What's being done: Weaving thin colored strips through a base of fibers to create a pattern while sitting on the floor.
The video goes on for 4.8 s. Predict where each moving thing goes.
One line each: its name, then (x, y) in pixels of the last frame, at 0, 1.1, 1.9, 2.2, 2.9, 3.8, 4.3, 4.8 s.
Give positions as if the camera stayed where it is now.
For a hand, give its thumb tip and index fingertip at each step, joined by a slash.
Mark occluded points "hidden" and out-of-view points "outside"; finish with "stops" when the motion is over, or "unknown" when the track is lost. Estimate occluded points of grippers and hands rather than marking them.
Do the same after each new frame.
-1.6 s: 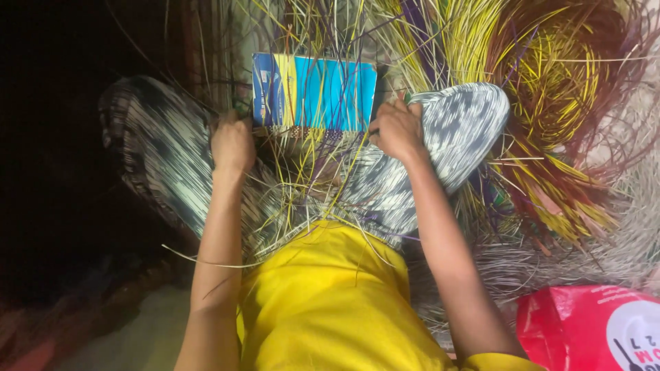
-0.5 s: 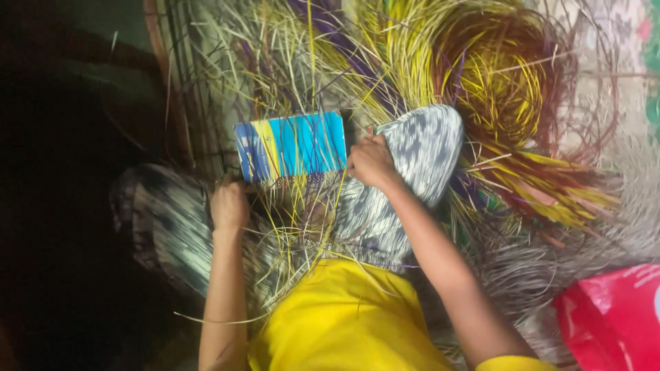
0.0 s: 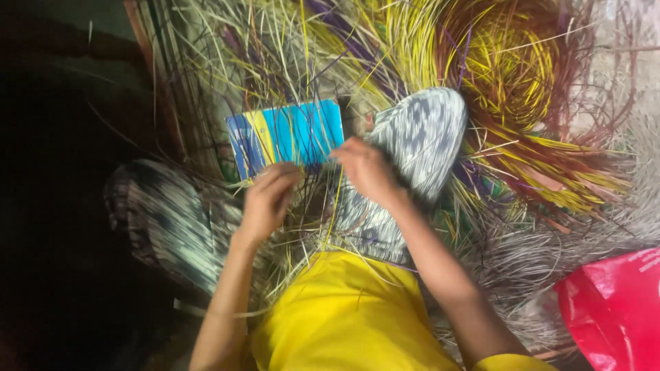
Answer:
left hand: (292, 181)/(304, 175) (331, 185)/(343, 162) (341, 236)/(345, 204) (345, 224)/(342, 189) (344, 224)/(344, 186) (345, 224)/(344, 188) (344, 225)/(342, 188) (345, 221)/(344, 182)
right hand: (341, 156)/(330, 156) (311, 220)/(299, 208) (323, 95)/(322, 88) (323, 151)/(318, 152) (310, 84)/(313, 80) (324, 153)/(316, 155) (324, 138)/(324, 135) (364, 27)/(356, 19)

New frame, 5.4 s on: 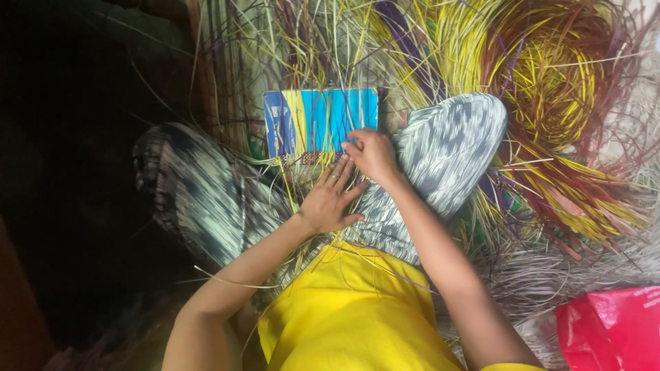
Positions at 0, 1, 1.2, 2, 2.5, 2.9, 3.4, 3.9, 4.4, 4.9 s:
right hand: (345, 147)/(347, 139) (371, 127)/(371, 123) (345, 147)/(347, 140) (368, 88)/(379, 77) (334, 155)/(338, 149) (336, 106)/(340, 113) (345, 137)/(343, 131) (344, 143)/(342, 142) (348, 105)/(361, 95) (345, 130)/(338, 127)

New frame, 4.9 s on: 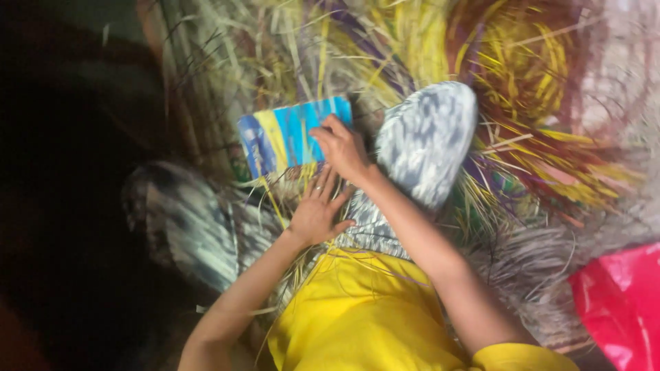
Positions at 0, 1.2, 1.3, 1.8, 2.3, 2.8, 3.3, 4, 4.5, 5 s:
left hand: (356, 222)/(353, 187) (362, 160)/(363, 154) (369, 160)/(370, 153) (374, 175)/(370, 152) (375, 181)/(373, 151) (400, 223)/(405, 192) (396, 238)/(401, 234) (388, 239)/(392, 234) (258, 178)/(257, 175) (257, 175)/(257, 174)
right hand: (318, 136)/(311, 134) (365, 121)/(363, 119) (369, 115)/(366, 100) (382, 90)/(388, 56) (390, 81)/(380, 61) (387, 81)/(377, 67) (386, 80)/(381, 64) (360, 148)/(361, 145) (363, 144)/(363, 144) (363, 142)/(363, 143)

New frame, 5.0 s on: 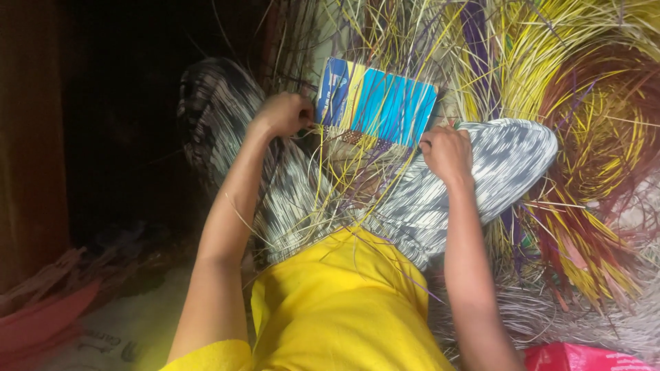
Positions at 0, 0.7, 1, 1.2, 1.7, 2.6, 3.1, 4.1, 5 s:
pale straw weaving strip: hidden hidden hidden hidden hidden hidden hidden (432, 150) (338, 122)
left hand: (309, 124)/(308, 123) (317, 139)/(306, 126) (311, 126)/(308, 124) (310, 129)/(302, 124) (305, 127)/(302, 129) (308, 135)/(309, 124) (310, 143)/(310, 126) (419, 175)/(424, 170) (242, 104)/(235, 119)
right hand: (424, 144)/(422, 144) (425, 144)/(422, 144) (424, 144)/(423, 143) (426, 143)/(424, 144) (426, 145)/(424, 143) (427, 144)/(426, 142) (467, 116)/(464, 109) (442, 137)/(437, 132) (430, 146)/(426, 143)

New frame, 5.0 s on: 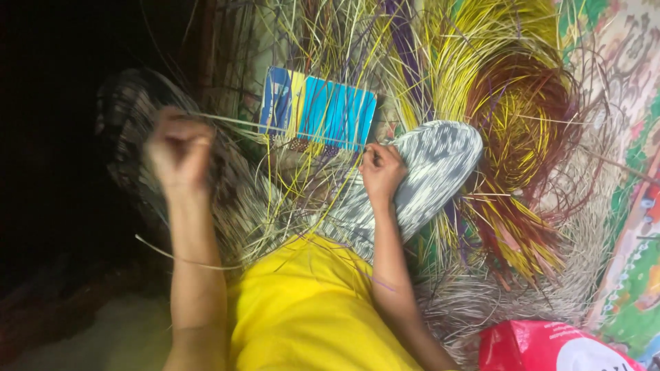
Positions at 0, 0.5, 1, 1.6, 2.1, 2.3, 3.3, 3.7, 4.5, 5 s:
pale straw weaving strip: (278, 130) (221, 118) (284, 145) (286, 142) (291, 144) (286, 145) (283, 144) (285, 144) (260, 147) (265, 141)
left hand: (170, 112)/(162, 129) (168, 104)/(152, 89) (341, 151)/(336, 156) (354, 145)/(354, 151) (362, 146)/(361, 150) (355, 146)/(355, 150) (328, 144)/(330, 144) (324, 142)/(329, 144) (246, 143)/(246, 147) (256, 140)/(254, 142)
right hand: (370, 151)/(366, 148) (376, 144)/(374, 138) (386, 137)/(384, 133) (446, 156)/(458, 141) (416, 168)/(412, 158) (413, 154)/(407, 146) (383, 151)/(385, 149) (373, 152)/(366, 150) (267, 154)/(263, 147) (274, 146)/(266, 141)

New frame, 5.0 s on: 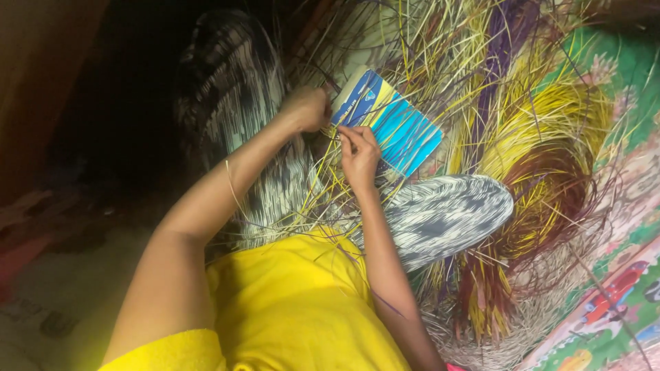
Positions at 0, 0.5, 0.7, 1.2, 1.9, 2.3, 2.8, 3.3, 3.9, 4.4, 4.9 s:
pale straw weaving strip: (335, 127) (336, 126) (335, 125) (336, 122) (339, 127) (343, 131) (369, 143) (358, 134) (343, 125) (356, 131) (383, 152)
right hand: (341, 136)/(338, 128) (343, 137)/(337, 127) (343, 138)/(337, 126) (344, 137)/(338, 123) (341, 141)/(340, 136) (339, 138)/(337, 134) (338, 140)/(344, 134) (345, 139)/(343, 134) (357, 125)/(353, 121) (382, 86)/(378, 78) (349, 105)/(351, 107)

